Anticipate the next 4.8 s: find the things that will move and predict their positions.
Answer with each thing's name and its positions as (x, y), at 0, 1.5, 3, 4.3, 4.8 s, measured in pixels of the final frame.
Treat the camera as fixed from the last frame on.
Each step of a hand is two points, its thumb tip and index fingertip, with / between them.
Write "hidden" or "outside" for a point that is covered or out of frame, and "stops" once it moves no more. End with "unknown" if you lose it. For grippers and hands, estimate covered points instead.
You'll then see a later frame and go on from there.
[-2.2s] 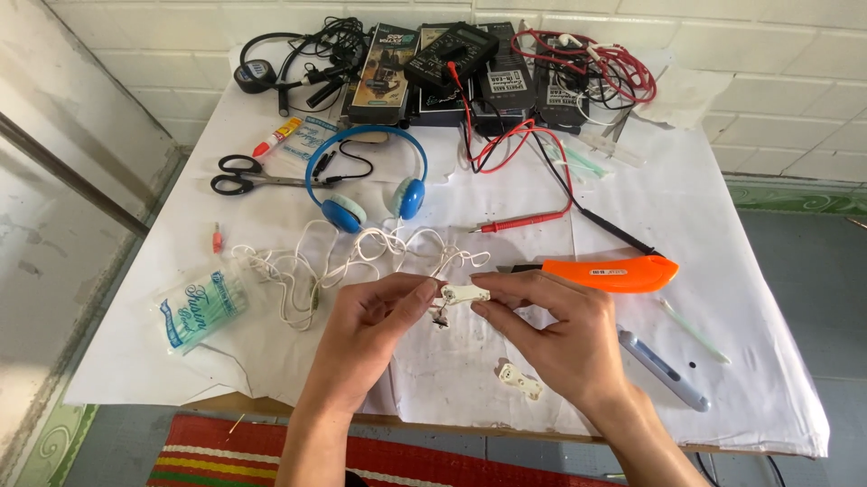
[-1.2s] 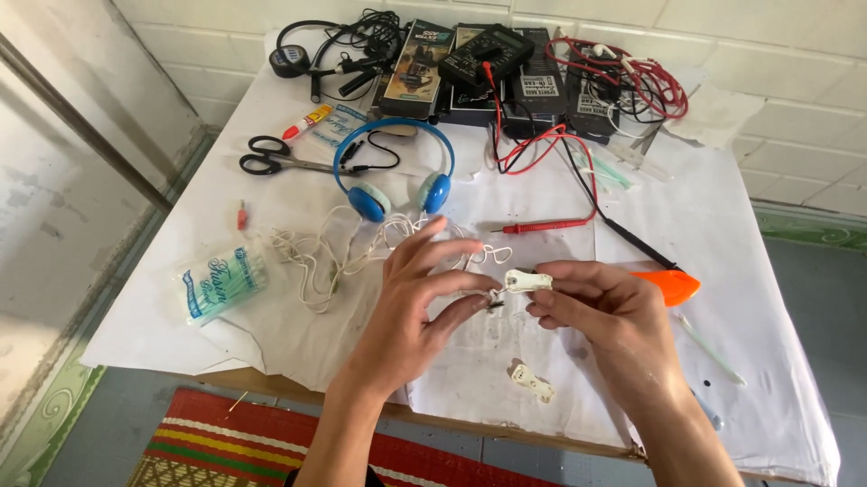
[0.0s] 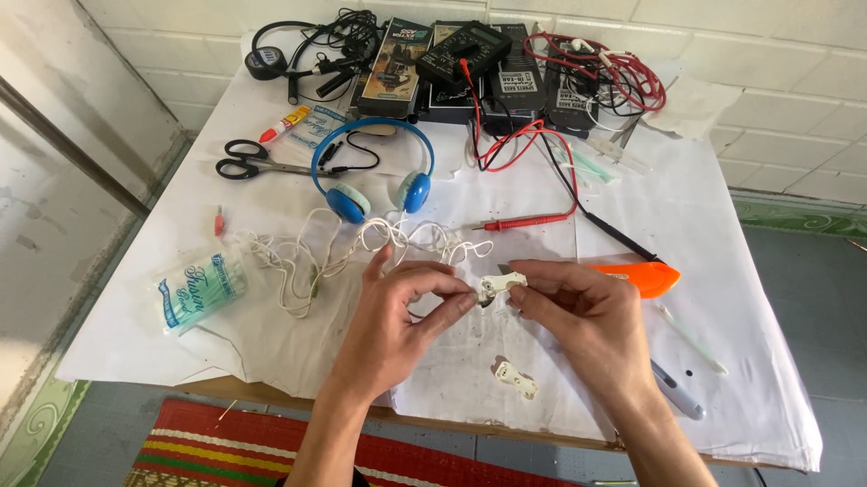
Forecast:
white plastic remote casing half: (503, 283) (493, 288) hidden (480, 322) (481, 316)
small circuit board with black volume wheel: (484, 300) (475, 305) (477, 316) (467, 307) (462, 317)
left hand: (476, 305)/(473, 298) (472, 299)/(470, 295) (480, 299)/(470, 292) (452, 329)/(451, 320) (472, 358)/(448, 330)
right hand: (509, 295)/(510, 265) (499, 302)/(502, 272) (481, 305)/(476, 300) (470, 291)/(462, 283) (495, 332)/(487, 317)

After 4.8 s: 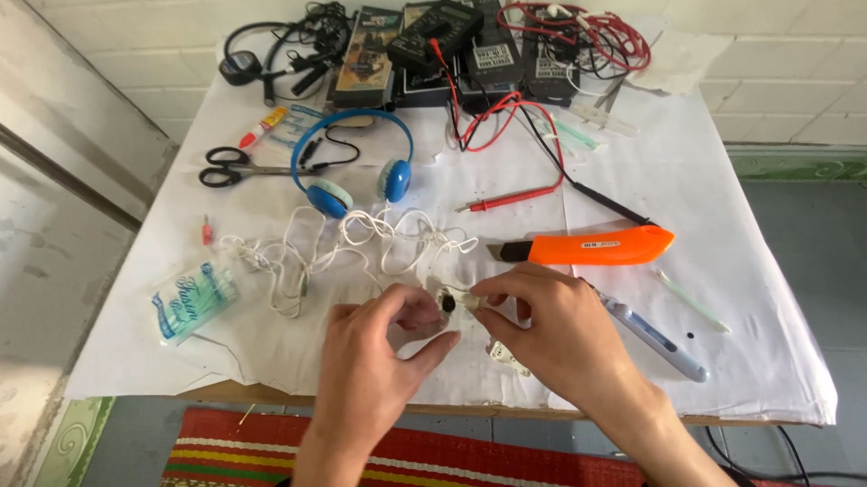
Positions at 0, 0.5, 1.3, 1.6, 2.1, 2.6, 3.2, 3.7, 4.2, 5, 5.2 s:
white plastic remote casing half: (467, 300) hidden hidden hidden hidden (438, 293) (436, 287) (434, 282) (433, 275) hidden hidden
small circuit board with black volume wheel: (447, 303) (450, 304) (452, 299) (452, 296) (444, 303) (409, 317) (415, 320) (438, 311) (435, 306) (439, 312) (441, 311)
tangled white headphone cable: (355, 241) (354, 237) (350, 242) (347, 244) (350, 236) (356, 236) (348, 244) (337, 243) (333, 247) (340, 252) (340, 251)
left hand: (460, 343)/(432, 318) (422, 323)/(464, 280) (439, 311)/(445, 286) (435, 312)/(443, 290) (428, 305)/(438, 294) (407, 312)/(410, 312) (404, 324)/(413, 309) (412, 301)/(423, 280) (431, 320)/(433, 287) (430, 349)/(418, 248) (433, 350)/(420, 250)
right hand: (483, 315)/(474, 300) (435, 331)/(464, 332) (474, 315)/(466, 298) (469, 300)/(463, 295) (466, 321)/(454, 279) (458, 302)/(432, 240) (458, 271)/(451, 262) (451, 281)/(439, 271) (453, 274)/(442, 265) (448, 325)/(450, 292) (447, 326)/(450, 310)

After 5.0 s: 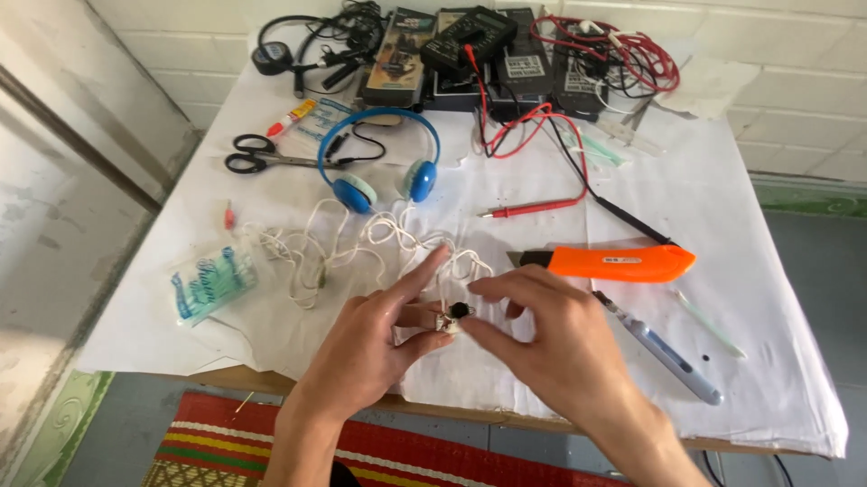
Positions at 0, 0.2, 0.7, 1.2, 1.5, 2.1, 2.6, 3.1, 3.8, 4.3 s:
white plastic remote casing half: hidden hidden hidden hidden (461, 312) (453, 320) (447, 341) (438, 342) (441, 328) (442, 336)
small circuit board with black volume wheel: (458, 311) (460, 310) (465, 301) (459, 310) (462, 331) (463, 357) (440, 376) (435, 361) (424, 370) (435, 379)
left hand: (446, 347)/(442, 246) (449, 348)/(445, 248) (440, 342)/(454, 270) (442, 334)/(447, 295) (450, 356)/(441, 335) (446, 371)/(447, 355) (417, 384)/(432, 367) (415, 373)/(414, 365) (425, 337)/(442, 316) (436, 345)/(444, 327)
right hand: (466, 324)/(470, 292) (465, 326)/(469, 310) (479, 321)/(481, 305) (486, 320)/(484, 300) (494, 322)/(490, 309) (514, 330)/(481, 313) (456, 340)/(447, 332) (453, 334)/(447, 329) (455, 324)/(453, 304) (460, 327)/(457, 310)

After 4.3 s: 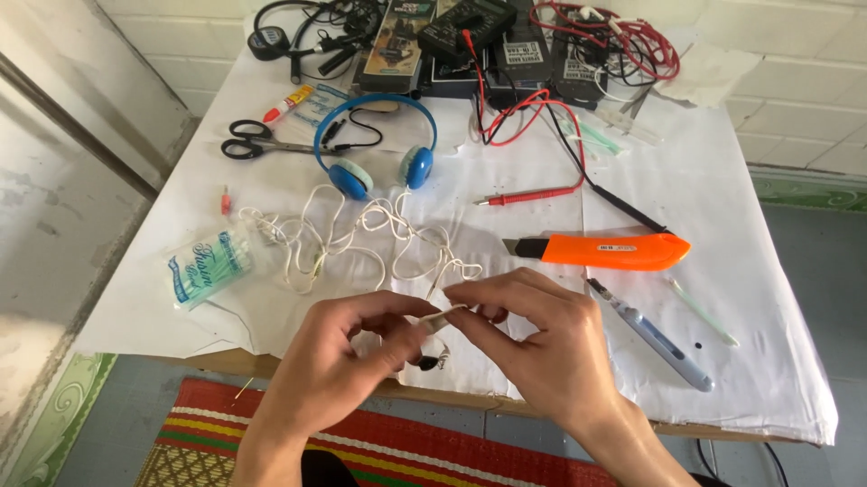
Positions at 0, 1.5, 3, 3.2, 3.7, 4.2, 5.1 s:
white plastic remote casing half: (436, 321) (462, 308) stops
small circuit board with black volume wheel: (428, 363) (413, 325) (451, 296) (467, 293) (471, 260) (486, 268) (478, 287)
tangled white headphone cable: (368, 233) (367, 239) (329, 250) (355, 243) (350, 243) (360, 243) (356, 251)
left hand: (430, 329)/(438, 313) (404, 311)/(405, 308) (447, 343)/(463, 275) (439, 340)/(467, 258) (455, 297)/(479, 228) (470, 300)/(476, 234) (466, 306)/(461, 235)
right hand: (453, 311)/(450, 294) (428, 355)/(427, 327) (502, 280)/(494, 273) (504, 277)/(487, 274) (494, 256)/(477, 245) (481, 283)/(479, 265) (474, 300)/(469, 285)

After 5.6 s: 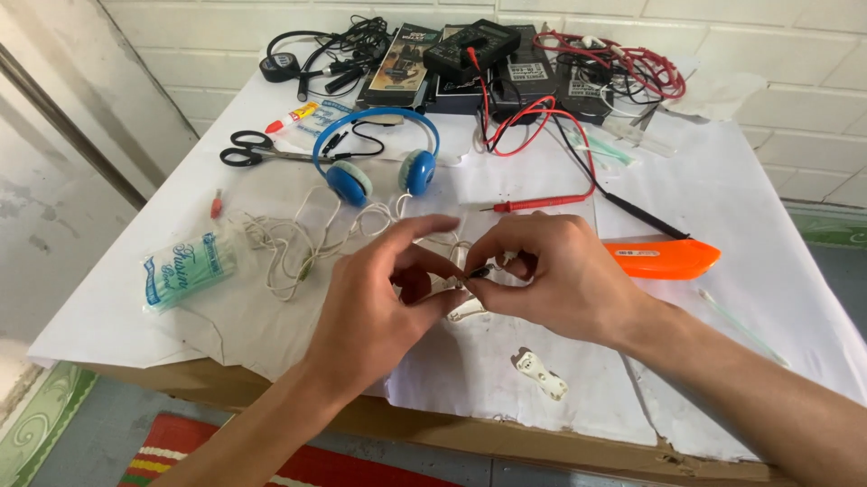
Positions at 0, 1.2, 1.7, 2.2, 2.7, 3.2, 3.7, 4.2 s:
white plastic remote casing half: (467, 310) (437, 314) hidden hidden hidden (449, 317) (453, 314) (458, 311)
small circuit board with black volume wheel: (477, 273) (458, 311) (462, 311) (468, 313) (467, 321) stops
left hand: (468, 298)/(459, 225) (449, 349)/(440, 305) (442, 330)/(438, 316) (443, 328)/(446, 316) (445, 332)/(443, 323) (449, 340)/(451, 338) (462, 348)/(459, 338) (456, 337)/(456, 336)
right hand: (477, 286)/(473, 276) (463, 313)/(455, 311) (469, 308)/(459, 313) (474, 319)/(462, 316) (470, 328)/(461, 324) (475, 330)/(460, 321) (467, 357)/(457, 320) (475, 355)/(444, 298)

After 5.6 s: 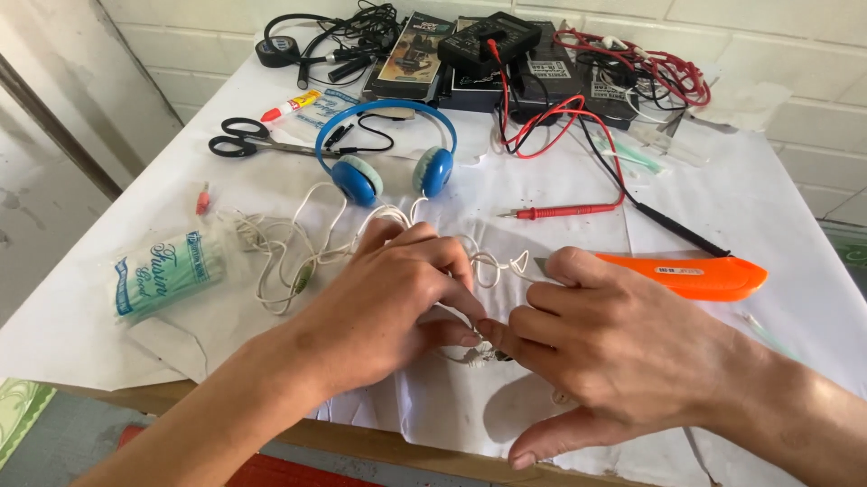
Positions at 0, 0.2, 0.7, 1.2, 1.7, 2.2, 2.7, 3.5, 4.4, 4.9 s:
white plastic remote casing half: (481, 344) (482, 342) (484, 338) (486, 336) (487, 335) (483, 339) (484, 334) (508, 336) (512, 323) (512, 322)
small circuit board with black volume wheel: (500, 356) (499, 356) (504, 352) (504, 350) (507, 350) (504, 353) (502, 354) (512, 359) (527, 332) (542, 315)
left hand: (471, 341)/(488, 324) (474, 338)/(486, 326) (469, 335)/(491, 328) (481, 334)/(479, 329) (479, 333)/(482, 329) (473, 356)/(487, 325) (485, 356)/(490, 326) (489, 351)/(492, 325) (510, 338)/(503, 339) (488, 351)/(501, 334)
right hand: (505, 461)/(499, 329) (510, 458)/(523, 340) (523, 429)/(501, 351) (529, 460)/(477, 327) (558, 444)/(483, 337) (544, 456)/(485, 340) (546, 464)/(487, 341) (534, 448)/(498, 352) (568, 331)/(546, 318) (576, 295)/(545, 306)

